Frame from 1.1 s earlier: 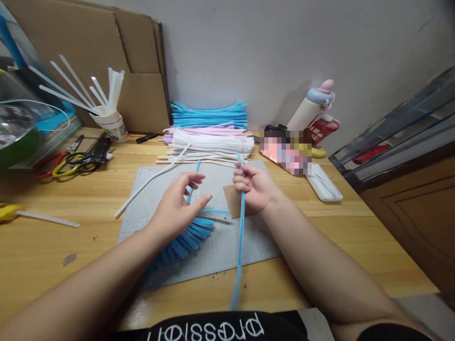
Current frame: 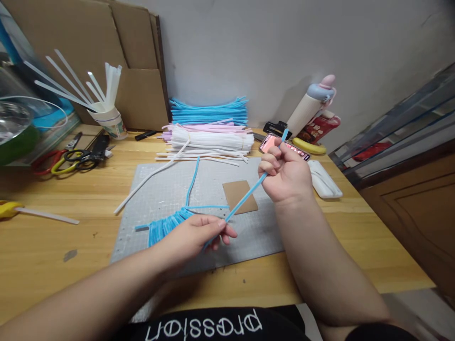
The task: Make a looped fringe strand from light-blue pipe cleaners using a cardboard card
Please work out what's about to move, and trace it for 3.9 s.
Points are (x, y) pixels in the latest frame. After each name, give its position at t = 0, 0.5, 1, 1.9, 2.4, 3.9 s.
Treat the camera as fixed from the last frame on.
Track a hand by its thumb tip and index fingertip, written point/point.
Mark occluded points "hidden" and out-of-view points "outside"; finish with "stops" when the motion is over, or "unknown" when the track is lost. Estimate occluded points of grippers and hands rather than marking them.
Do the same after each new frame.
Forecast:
light-blue pipe cleaner: (246, 197) (252, 203) (250, 195) (221, 225) (217, 230) (281, 216)
left hand: (230, 221)/(235, 235) (231, 235)/(221, 250) (207, 233)/(205, 247) (191, 223)/(189, 231) (209, 229)/(207, 236) (222, 209)/(228, 203)
right hand: (278, 140)/(280, 141) (285, 143)/(294, 142) (345, 144)/(411, 115) (227, 229)/(229, 238) (222, 230)/(219, 233) (242, 192)/(238, 192)

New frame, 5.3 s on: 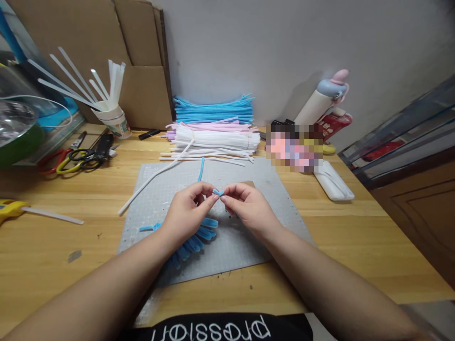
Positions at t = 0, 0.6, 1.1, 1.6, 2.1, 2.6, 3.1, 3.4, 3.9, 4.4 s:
light-blue pipe cleaner: (223, 194) (211, 188) (213, 191) stops
left hand: (219, 195)/(217, 196) (211, 191)/(209, 189) (211, 193)/(209, 192) (209, 193)/(209, 194) (209, 192)/(209, 191) (208, 193)/(210, 191) (208, 194)/(208, 194) (209, 194)/(209, 190) (205, 198)/(212, 199) (204, 197)/(212, 195)
right hand: (220, 198)/(223, 197) (215, 192)/(212, 192) (215, 190)/(214, 196) (214, 191)/(216, 197) (216, 188)/(215, 192) (213, 192)/(210, 195) (213, 191)/(211, 196) (213, 190)/(212, 196) (213, 188)/(218, 203) (212, 196)/(214, 200)

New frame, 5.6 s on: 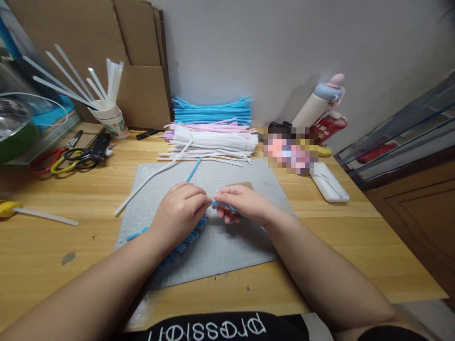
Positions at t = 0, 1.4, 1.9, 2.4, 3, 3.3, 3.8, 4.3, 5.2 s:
light-blue looped fringe strand: (182, 246) (154, 230) (154, 229) (153, 229) (152, 228) (152, 228) (152, 228) (151, 228) (145, 233)
light-blue pipe cleaner: (245, 216) (260, 241) (261, 219) (258, 241) (217, 217) (266, 268) (279, 281) (266, 208) (234, 212)
left hand: (210, 202)/(209, 204) (205, 211)/(212, 216) (208, 210)/(213, 217) (212, 209)/(213, 211) (209, 212)/(211, 219) (212, 212)/(212, 217) (207, 213)/(210, 220) (208, 213)/(210, 218) (218, 212)/(225, 200)
right hand: (213, 200)/(216, 210) (217, 215)/(219, 218) (220, 207)/(221, 221) (222, 213)/(221, 221) (220, 221)/(227, 229) (218, 211)/(217, 225) (218, 222)/(223, 227) (218, 217)/(223, 223) (238, 216)/(240, 218)

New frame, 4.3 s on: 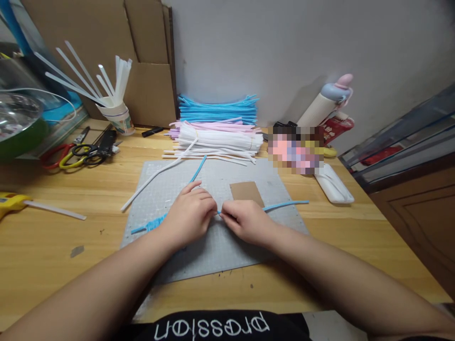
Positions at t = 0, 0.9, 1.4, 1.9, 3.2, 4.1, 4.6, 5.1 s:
light-blue looped fringe strand: (156, 224) (152, 228) (164, 234) (156, 204) (149, 186) stops
light-blue pipe cleaner: (270, 207) (239, 210) (246, 209) (243, 218) (213, 195) (217, 189) stops
small bunch of light-blue pipe cleaners: hidden hidden hidden hidden hidden (217, 112) (212, 114) (208, 60)
bent white pipe cleaner: (159, 171) (159, 171) (159, 171) (161, 149) (152, 163) stops
left hand: (213, 210)/(215, 216) (223, 209)/(231, 198) (175, 212)/(162, 209) (158, 187)/(156, 176) (248, 218)/(257, 216) (244, 221)/(256, 218) stops
right hand: (222, 215)/(227, 221) (242, 214)/(244, 216) (272, 224)/(269, 225) (274, 221)/(266, 218) (259, 173)/(258, 178) (215, 113)/(213, 114) (211, 119)/(207, 119) (205, 60)/(200, 61)

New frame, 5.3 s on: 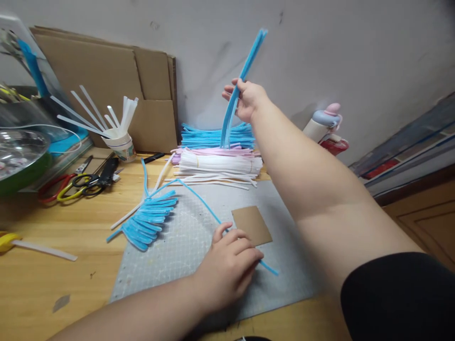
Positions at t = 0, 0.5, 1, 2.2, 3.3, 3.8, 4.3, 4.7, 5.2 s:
light-blue pipe cleaner: (220, 223) (214, 226) (206, 220) (215, 218) (217, 219) (214, 227) (213, 227) (215, 226) (208, 225)
light-blue pipe cleaner: hidden (274, 218) (270, 224) (317, 267) (317, 264) (319, 265) (320, 267) (332, 269) (350, 276)
small bunch of light-blue pipe cleaners: (238, 88) (248, 188) (237, 201) (245, 202) stops
left hand: (253, 263)/(265, 260) (252, 261)/(260, 258) (242, 239)/(250, 235) (245, 235)/(245, 233) (245, 240)/(250, 240) (248, 250)/(258, 254) (246, 247)/(255, 253) (245, 248)/(265, 241) (247, 244)/(251, 241)
right hand: (238, 80)/(225, 83) (231, 189)/(224, 192) (259, 203)/(252, 205) (254, 238)/(248, 240) (256, 236)/(253, 245) (259, 240)/(258, 254) (253, 246)/(253, 248) (258, 245)/(254, 248) (252, 243)/(258, 245)

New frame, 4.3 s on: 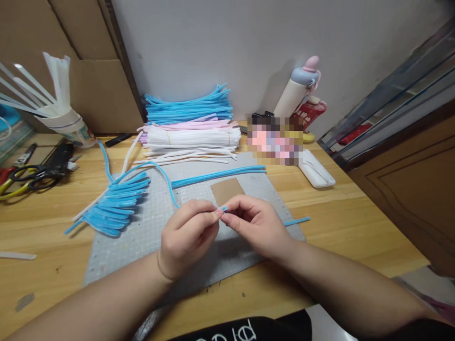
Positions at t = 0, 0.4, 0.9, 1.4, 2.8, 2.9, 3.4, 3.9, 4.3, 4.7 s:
light-blue pipe cleaner: (176, 203) (183, 202) (176, 203) (176, 203) (178, 197) (178, 198) (182, 199) (179, 193) (178, 192) (179, 200)
light-blue pipe cleaner: (285, 224) (298, 224) (313, 227) (252, 225) (281, 241) (305, 266) (311, 290) (274, 252) (285, 269) (286, 275)
left hand: (216, 218)/(222, 222) (217, 219)/(235, 209) (220, 215)/(224, 211) (224, 218)/(227, 217) (219, 219)/(224, 225) (220, 219)/(225, 225) (217, 227)/(226, 232) (224, 219)/(220, 225) (223, 219)/(225, 222) (223, 223)/(221, 230)
right hand: (220, 215)/(222, 218) (230, 215)/(226, 217) (225, 213)/(231, 214) (228, 213)/(231, 224) (233, 216)/(234, 232) (233, 218)/(233, 230) (236, 233)/(248, 241) (224, 217)/(230, 232) (232, 220)/(235, 227) (230, 227)/(234, 229)

